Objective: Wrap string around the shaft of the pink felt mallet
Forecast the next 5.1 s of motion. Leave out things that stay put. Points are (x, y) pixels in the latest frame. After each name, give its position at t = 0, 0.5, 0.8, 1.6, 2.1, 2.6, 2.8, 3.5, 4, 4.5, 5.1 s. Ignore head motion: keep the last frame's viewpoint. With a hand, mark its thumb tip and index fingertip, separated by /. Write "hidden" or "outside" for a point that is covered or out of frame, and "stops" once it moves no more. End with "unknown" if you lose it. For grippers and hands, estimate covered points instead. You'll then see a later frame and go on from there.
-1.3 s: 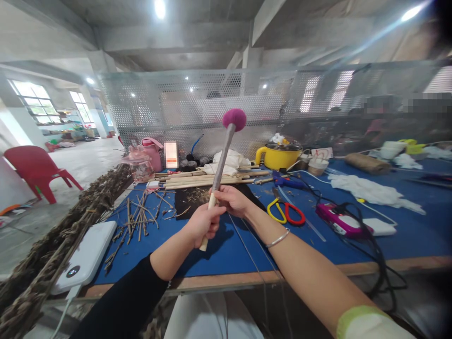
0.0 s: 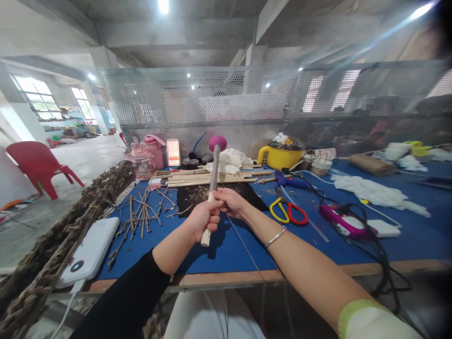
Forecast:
pink felt mallet with wooden shaft: (213, 186) (218, 182) (219, 185) (223, 184) (228, 173) (223, 181) (223, 179) (222, 183) (219, 182) (218, 182) (222, 177)
left hand: (223, 202)/(216, 207) (220, 202)/(216, 201) (221, 196)/(220, 202) (203, 182)/(204, 181) (228, 192)/(224, 202) (224, 192)/(222, 203) (228, 201)/(221, 201) (226, 201)/(220, 200) (221, 194)/(220, 196) (226, 199)/(219, 197) (226, 201)/(219, 198)
right hand: (212, 193)/(215, 198) (213, 191)/(213, 194) (216, 191)/(218, 196) (219, 190)/(226, 194) (218, 191)/(222, 194) (217, 193)/(220, 197) (218, 192)/(220, 195) (219, 193)/(221, 196) (219, 190)/(218, 194) (218, 191)/(216, 193) (218, 188)/(219, 190)

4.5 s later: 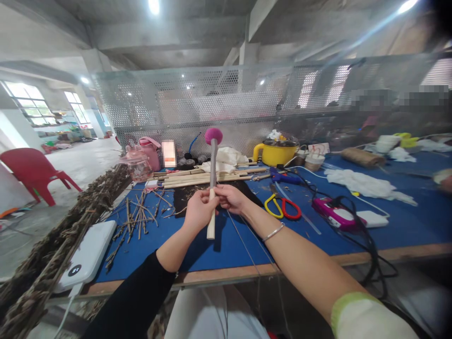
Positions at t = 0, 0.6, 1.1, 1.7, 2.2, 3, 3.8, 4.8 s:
pink felt mallet with wooden shaft: (213, 181) (216, 176) (219, 179) (218, 180) (217, 177) (213, 185) (220, 206) (217, 203)
thin gray string: (243, 243) (243, 241) (244, 241) (243, 241) (244, 241) (243, 247) hidden (237, 281)
left hand: (220, 198)/(214, 196) (220, 199)/(213, 197) (219, 201)/(214, 194) (218, 199)/(215, 194) (219, 195)/(217, 196) (216, 207)/(215, 203) (218, 269)/(211, 256) (209, 241)/(216, 251)
right hand: (212, 190)/(211, 192) (212, 187)/(213, 189) (213, 188)/(217, 192) (213, 189)/(216, 192) (216, 184)/(215, 188) (209, 195)/(212, 199) (204, 250)/(208, 250) (213, 236)/(207, 234)

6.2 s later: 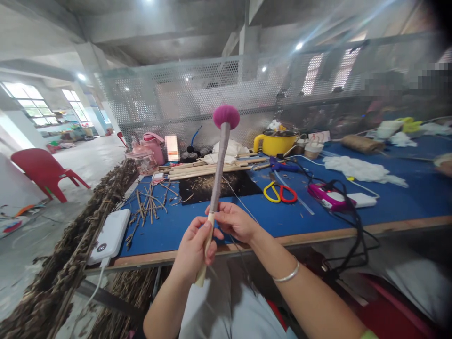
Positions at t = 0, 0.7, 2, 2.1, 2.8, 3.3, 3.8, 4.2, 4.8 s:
pink felt mallet with wooden shaft: (216, 188) (214, 201) (211, 195) (214, 196) (216, 199) (221, 198) (219, 193) (219, 194) (215, 197)
thin gray string: (239, 252) (237, 253) (238, 254) (236, 253) (235, 256) (237, 257) (239, 259) (238, 261) (242, 261)
left hand: (210, 220)/(212, 225) (211, 225)/(211, 224) (214, 232)/(206, 225) (215, 233)/(207, 225) (218, 234)/(216, 228) (211, 230)/(216, 233) (215, 231)/(218, 233) (213, 234)/(214, 228) (213, 234)/(211, 231)
right hand: (213, 214)/(209, 213) (211, 215)/(208, 217) (215, 219)/(214, 224) (218, 216)/(215, 222) (210, 216)/(214, 218) (217, 216)/(212, 217) (213, 215)/(208, 216) (210, 216)/(208, 218) (207, 218)/(208, 221)

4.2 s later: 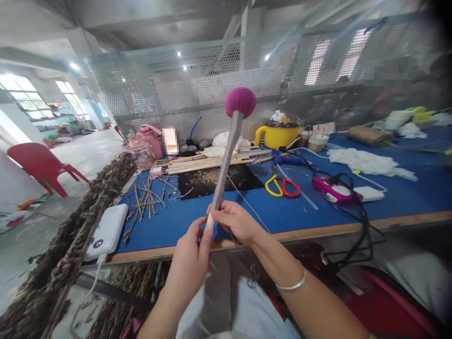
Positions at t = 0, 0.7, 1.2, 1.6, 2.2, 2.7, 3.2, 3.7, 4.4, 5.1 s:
pink felt mallet with wooden shaft: (220, 188) (216, 192) (218, 189) (217, 187) (216, 188) (218, 189) (220, 188) (217, 190) (218, 192) (214, 198)
left hand: (214, 231)/(214, 224) (213, 231)/(211, 227) (220, 240)/(214, 242) (217, 240)/(211, 232) (212, 235)/(210, 232) (212, 232)/(212, 229) (212, 229)/(220, 235) (210, 228)/(209, 226) (214, 231)/(212, 223) (216, 233)/(208, 221)
right hand: (210, 212)/(208, 213) (206, 214)/(208, 217) (208, 217)/(205, 220) (200, 216)/(204, 218) (202, 214)/(206, 215) (215, 212)/(217, 221) (214, 214)/(211, 215) (210, 213)/(208, 215) (212, 213)/(208, 214) (212, 220)/(206, 218)

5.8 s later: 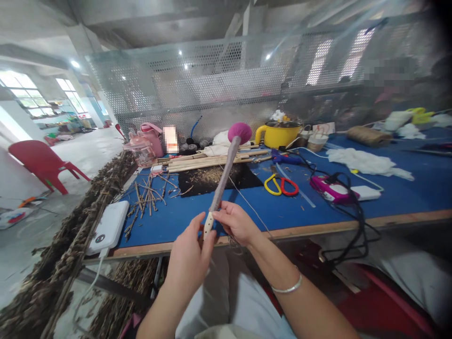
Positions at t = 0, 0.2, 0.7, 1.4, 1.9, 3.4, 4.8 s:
pink felt mallet with wooden shaft: (218, 195) (217, 191) (210, 191) (210, 195) (213, 193) (215, 193) (216, 185)
thin gray string: (232, 248) (232, 247) (228, 248) (225, 246) (224, 243) hidden hidden
left hand: (218, 232)/(210, 216) (218, 235)/(213, 229) (212, 233)/(208, 229) (213, 232)/(210, 227) (212, 232)/(211, 235) (216, 241)/(211, 235) (210, 232)/(207, 241)
right hand: (211, 213)/(212, 213) (208, 214)/(208, 213) (202, 215)/(204, 218) (203, 214)/(206, 215) (205, 216)/(204, 215) (203, 213)/(209, 211) (204, 213)/(207, 211)

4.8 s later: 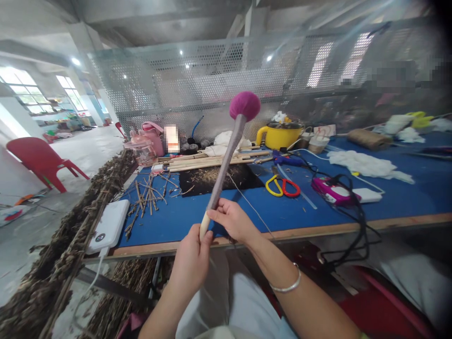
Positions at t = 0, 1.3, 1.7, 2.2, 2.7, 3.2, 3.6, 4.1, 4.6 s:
left hand: (212, 232)/(209, 241) (221, 239)/(214, 240) (219, 237)/(215, 243) (218, 237)/(210, 243) (223, 239)/(214, 237) (218, 240)/(211, 237) (220, 239)/(214, 245) (220, 242)/(211, 241) (221, 247)/(211, 232)

